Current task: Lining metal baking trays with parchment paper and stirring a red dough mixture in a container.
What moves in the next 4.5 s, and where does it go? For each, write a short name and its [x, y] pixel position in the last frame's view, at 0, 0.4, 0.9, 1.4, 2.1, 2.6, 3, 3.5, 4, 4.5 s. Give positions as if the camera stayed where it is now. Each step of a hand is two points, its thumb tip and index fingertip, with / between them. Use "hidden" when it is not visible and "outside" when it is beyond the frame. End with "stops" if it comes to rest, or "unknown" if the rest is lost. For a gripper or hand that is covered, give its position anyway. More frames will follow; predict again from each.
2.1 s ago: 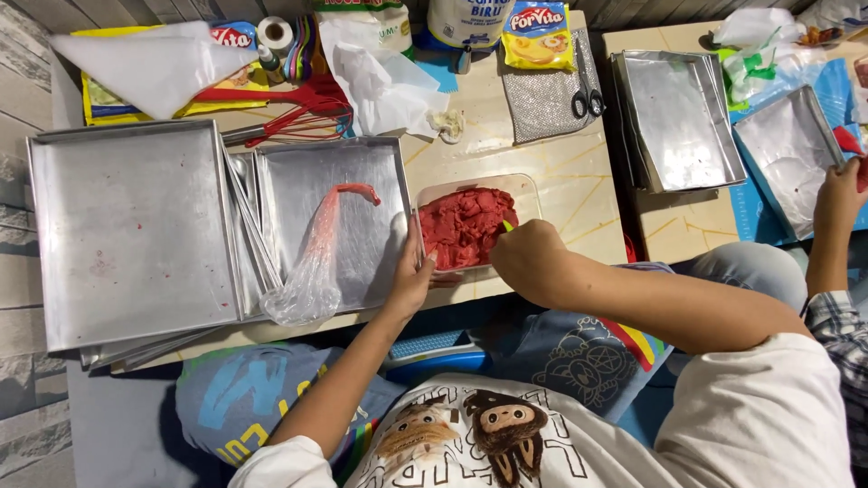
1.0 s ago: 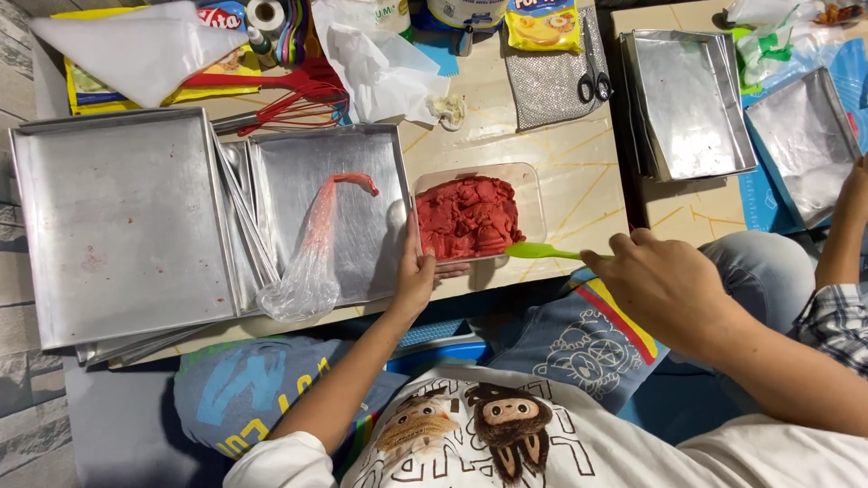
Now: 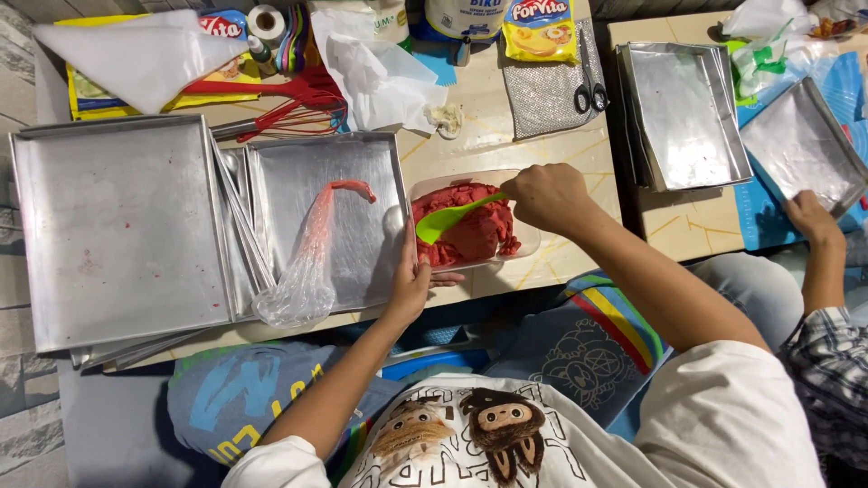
green silicone spatula: [468, 209] [478, 218] [520, 225] [489, 241] [513, 245] [503, 223] [472, 241] [524, 235] [478, 220] [460, 257]
right hand: [531, 204]/[516, 201] [533, 231]/[514, 220] [575, 251]/[551, 231] [519, 257]/[512, 255] [544, 286]/[534, 261] [513, 252]/[509, 238] [502, 291]/[488, 263] [547, 274]/[535, 249] [500, 261]/[489, 246] [496, 296]/[485, 278]

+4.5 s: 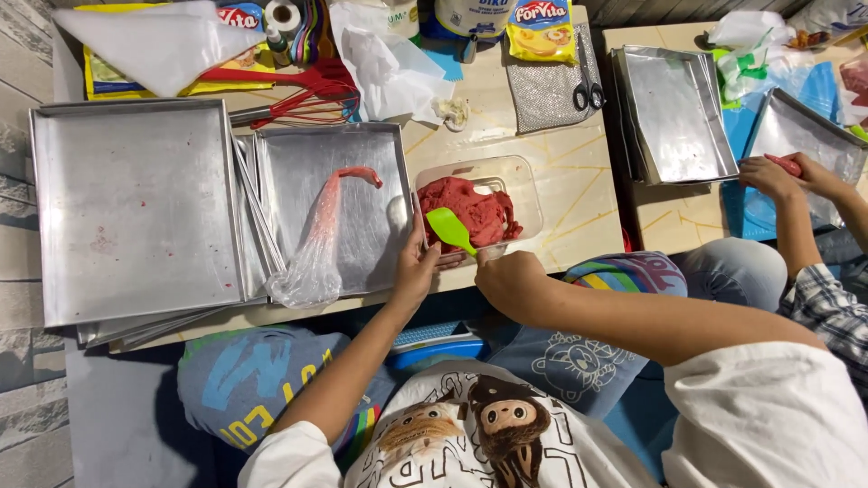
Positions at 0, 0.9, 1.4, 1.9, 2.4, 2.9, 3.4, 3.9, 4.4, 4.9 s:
green silicone spatula: [467, 245] [495, 202] [488, 244] [491, 225] [500, 241] [472, 225] [473, 229] [481, 233] [535, 220] [561, 213]
clear plastic container of red dough: [476, 207] [477, 211] [477, 211] [473, 214] [483, 225] stops
left hand: [442, 246]/[417, 212] [436, 243]/[414, 208] [437, 244]/[409, 205] [435, 242]/[410, 206] [433, 242]/[423, 209] [432, 239]/[423, 210] [424, 235]/[421, 212] [428, 241]/[419, 207] [427, 242]/[417, 205] [429, 250]/[417, 206]
right hand: [502, 282]/[491, 266] [526, 217]/[512, 210] [521, 271]/[504, 252] [515, 253]/[501, 246] [546, 267]/[524, 251] [507, 233]/[509, 246] [500, 238]/[503, 252] [524, 236]/[503, 237] [584, 224]/[566, 222] [585, 234]/[578, 229]

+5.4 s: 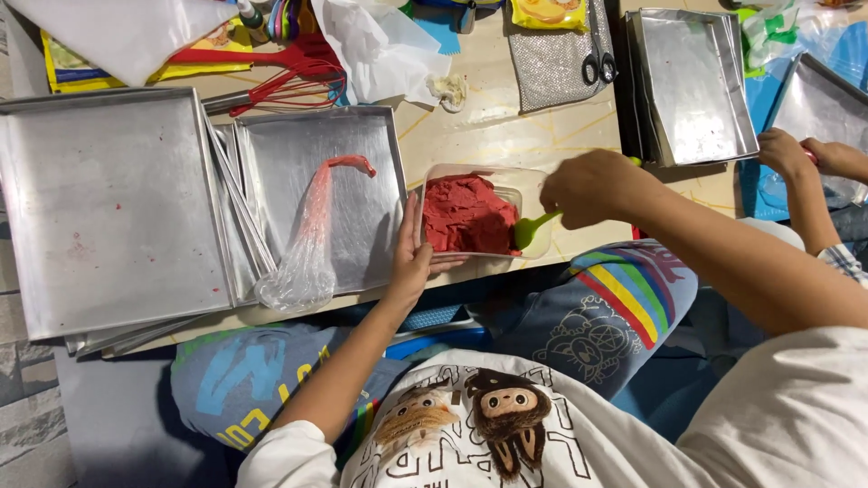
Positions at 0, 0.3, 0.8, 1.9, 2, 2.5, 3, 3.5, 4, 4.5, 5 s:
green silicone spatula: [548, 217] [556, 245] [559, 253] [521, 228] [516, 219] [488, 181] [505, 196] [512, 199] stops
left hand: [431, 247]/[411, 195] [432, 248]/[419, 196] [435, 247]/[421, 196] [433, 252]/[421, 195] [433, 251]/[420, 196] [432, 248]/[412, 194] [434, 245]/[410, 196] [440, 239]/[433, 232] stops
right hand: [568, 219]/[557, 215] [591, 261]/[569, 246] [588, 268]/[564, 251] [545, 252]/[545, 242] [543, 241]/[543, 230] [520, 175]/[518, 181] [547, 195]/[539, 191] [551, 203]/[538, 199] stops

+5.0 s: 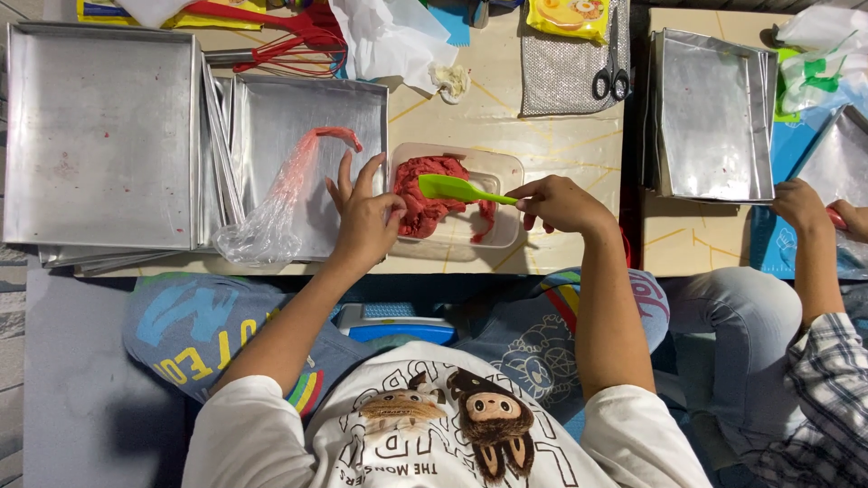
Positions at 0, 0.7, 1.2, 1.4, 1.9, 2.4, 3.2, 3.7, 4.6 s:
left hand: [401, 215]/[402, 212] [407, 217]/[404, 207] [411, 214]/[404, 209] [410, 216]/[404, 211] [402, 189]/[401, 186] [386, 87]/[389, 98] [452, 28]/[457, 32] [464, 14]/[458, 34] [455, 24]/[436, 34]

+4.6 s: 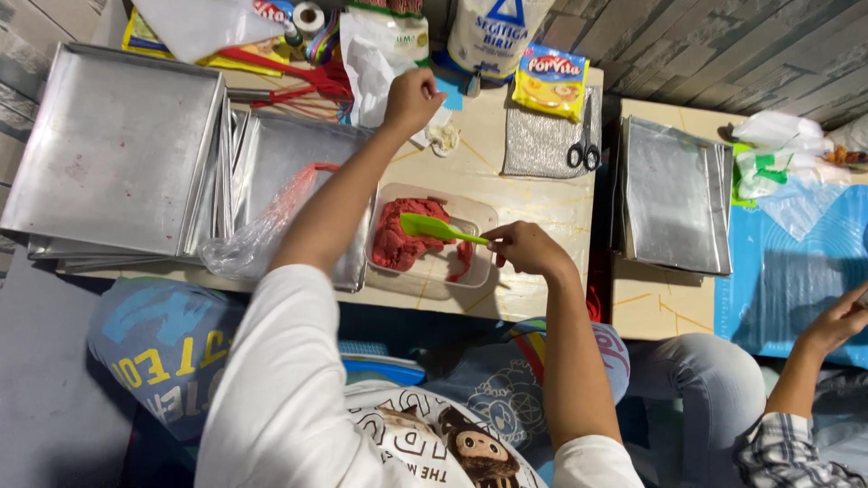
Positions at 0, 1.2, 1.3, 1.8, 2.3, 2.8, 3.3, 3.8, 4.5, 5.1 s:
green silicone spatula: [458, 235] [491, 241] [480, 235] [431, 256] [451, 238] [431, 235] [502, 250] [453, 242] [430, 214] [497, 236]
left hand: [446, 93]/[429, 99] [374, 238]/[374, 213] [374, 237]/[372, 211] [371, 236]/[370, 207] [375, 238]/[374, 208] [373, 237]/[374, 209] [374, 239]/[372, 209] [374, 237]/[373, 209] [373, 239]/[371, 205] [344, 232]/[354, 206]
right hand: [494, 246]/[481, 240] [504, 250]/[502, 246] [501, 251]/[484, 235] [453, 285]/[431, 251] [466, 261]/[458, 246] [426, 248]/[429, 251] [503, 257]/[498, 265] [440, 249]/[434, 262] [406, 226]/[409, 230] [497, 241]/[497, 231]

